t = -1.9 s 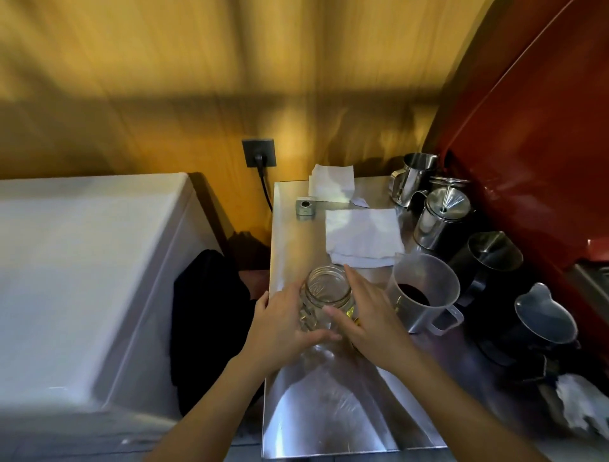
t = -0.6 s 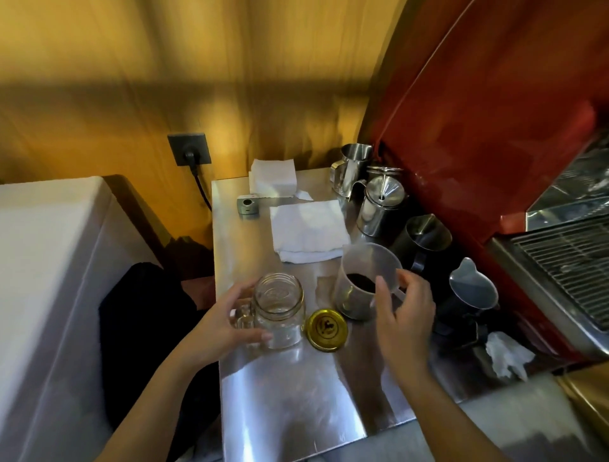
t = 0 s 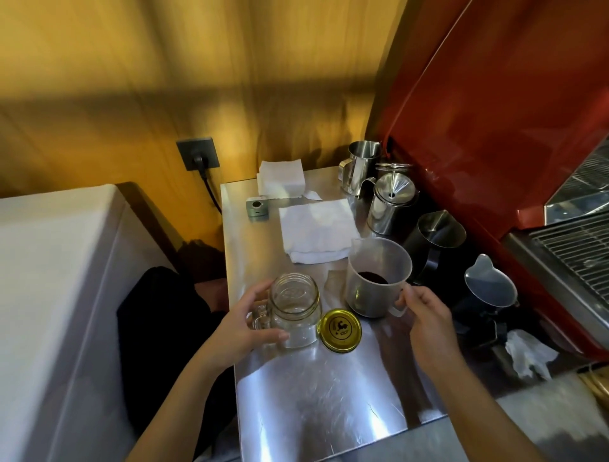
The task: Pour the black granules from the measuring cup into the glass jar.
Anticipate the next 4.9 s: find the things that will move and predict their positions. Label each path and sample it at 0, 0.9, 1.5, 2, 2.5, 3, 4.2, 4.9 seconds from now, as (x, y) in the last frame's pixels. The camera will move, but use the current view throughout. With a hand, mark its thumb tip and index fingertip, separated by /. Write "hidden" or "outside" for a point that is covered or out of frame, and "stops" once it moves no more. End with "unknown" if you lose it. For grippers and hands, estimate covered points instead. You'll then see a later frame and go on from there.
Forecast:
clear plastic measuring cup: (377, 277) (368, 248) (333, 252) (316, 254) (307, 258) (305, 261) (296, 264) (295, 267)
left hand: (294, 339)/(279, 284) (299, 342)/(280, 287) (304, 338)/(278, 285) (300, 337)/(278, 288) (303, 333)/(276, 285) stops
right hand: (404, 287)/(400, 303) (387, 222)/(380, 211) (315, 229)/(316, 223) (302, 241)/(302, 230) (294, 255)/(294, 242) (295, 258)/(293, 243) (278, 248)/(285, 238) (275, 253)/(289, 249)

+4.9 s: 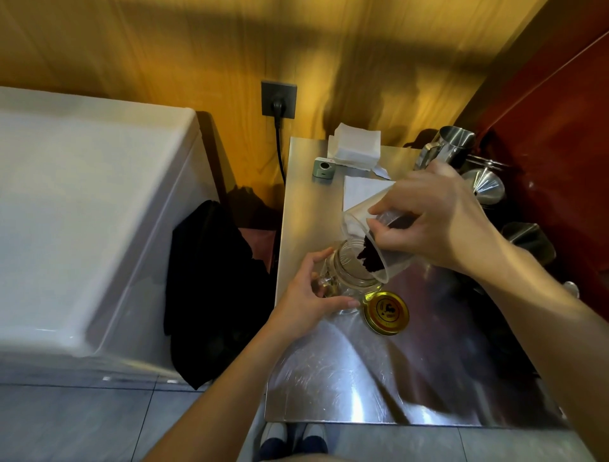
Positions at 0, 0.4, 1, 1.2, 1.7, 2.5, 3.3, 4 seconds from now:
clear plastic measuring cup: (391, 231) (392, 227) (390, 226) (391, 226) (390, 226) (388, 222) (387, 220) (389, 214)

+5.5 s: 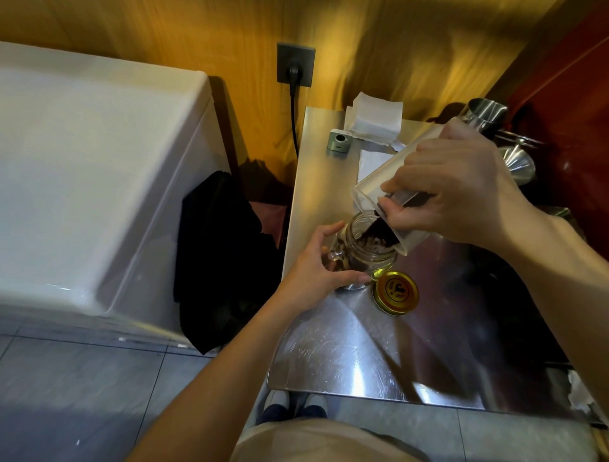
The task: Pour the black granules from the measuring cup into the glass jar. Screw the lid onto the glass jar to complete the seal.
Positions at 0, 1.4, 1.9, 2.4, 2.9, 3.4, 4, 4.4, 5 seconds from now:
clear plastic measuring cup: (407, 187) (392, 188) (387, 188) (380, 185) (386, 189) (420, 179) (483, 236) (492, 242) (510, 248)
left hand: (372, 277)/(348, 221) (374, 274)/(347, 220) (370, 274)/(346, 221) (369, 274)/(347, 223) (370, 274)/(346, 225) (372, 275)/(348, 222) (376, 276)/(348, 220) (372, 276)/(349, 223) (360, 274)/(346, 221)
right hand: (380, 187)/(393, 186) (372, 191)/(391, 193) (371, 193)/(392, 196) (370, 200)/(390, 204) (371, 203)/(396, 209) (392, 193)/(401, 191) (508, 233)/(503, 249) (496, 266)/(492, 273) (486, 271)/(499, 253)

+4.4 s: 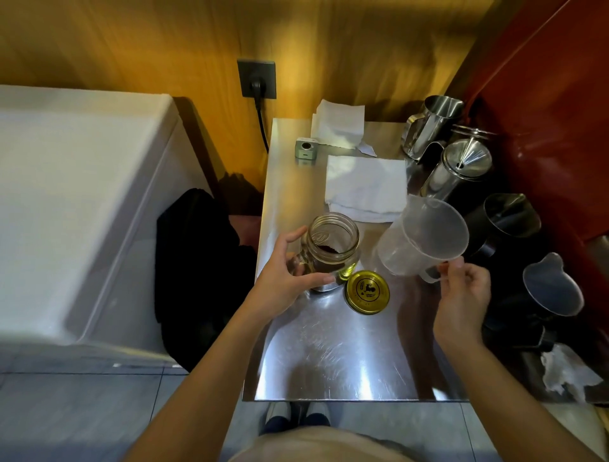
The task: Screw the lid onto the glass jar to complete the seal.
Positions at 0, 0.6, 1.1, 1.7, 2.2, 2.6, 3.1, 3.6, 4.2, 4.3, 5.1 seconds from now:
glass jar with handle: (330, 251) (330, 252) (331, 256) (331, 258) (332, 265) (328, 267) stops
clear plastic measuring cup: (422, 237) (410, 244) stops
gold metal jar lid: (367, 291) (367, 291) (364, 291) (388, 236) (343, 239) (334, 246) (334, 241) (333, 236) (334, 246) stops
left hand: (336, 279)/(310, 229) (327, 278)/(308, 228) (321, 274)/(311, 228) (329, 287)/(313, 232) (328, 283)/(317, 234) (329, 283)/(314, 234) (328, 284)/(314, 237) (331, 282)/(312, 236) (332, 281)/(314, 233) (333, 281)/(314, 234) (339, 286)/(325, 233)
right hand: (457, 257)/(452, 265) (439, 264)/(450, 245) (340, 305)/(363, 264) (362, 256)/(385, 215) (335, 267)/(322, 212) (335, 269)/(302, 230) (310, 269)/(327, 220) (327, 265)/(306, 217) (342, 265)/(298, 225) (343, 264)/(297, 226) (319, 270)/(332, 228)

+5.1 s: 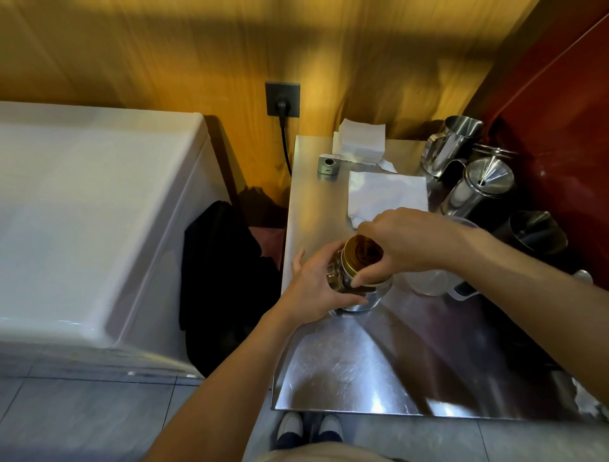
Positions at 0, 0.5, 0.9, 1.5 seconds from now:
left hand: (367, 297)/(353, 246) (366, 298)/(351, 245) (359, 300)/(357, 241) (356, 303)/(352, 252)
right hand: (351, 281)/(361, 241) (367, 282)/(339, 239) (356, 293)/(332, 234) (342, 285)/(339, 255)

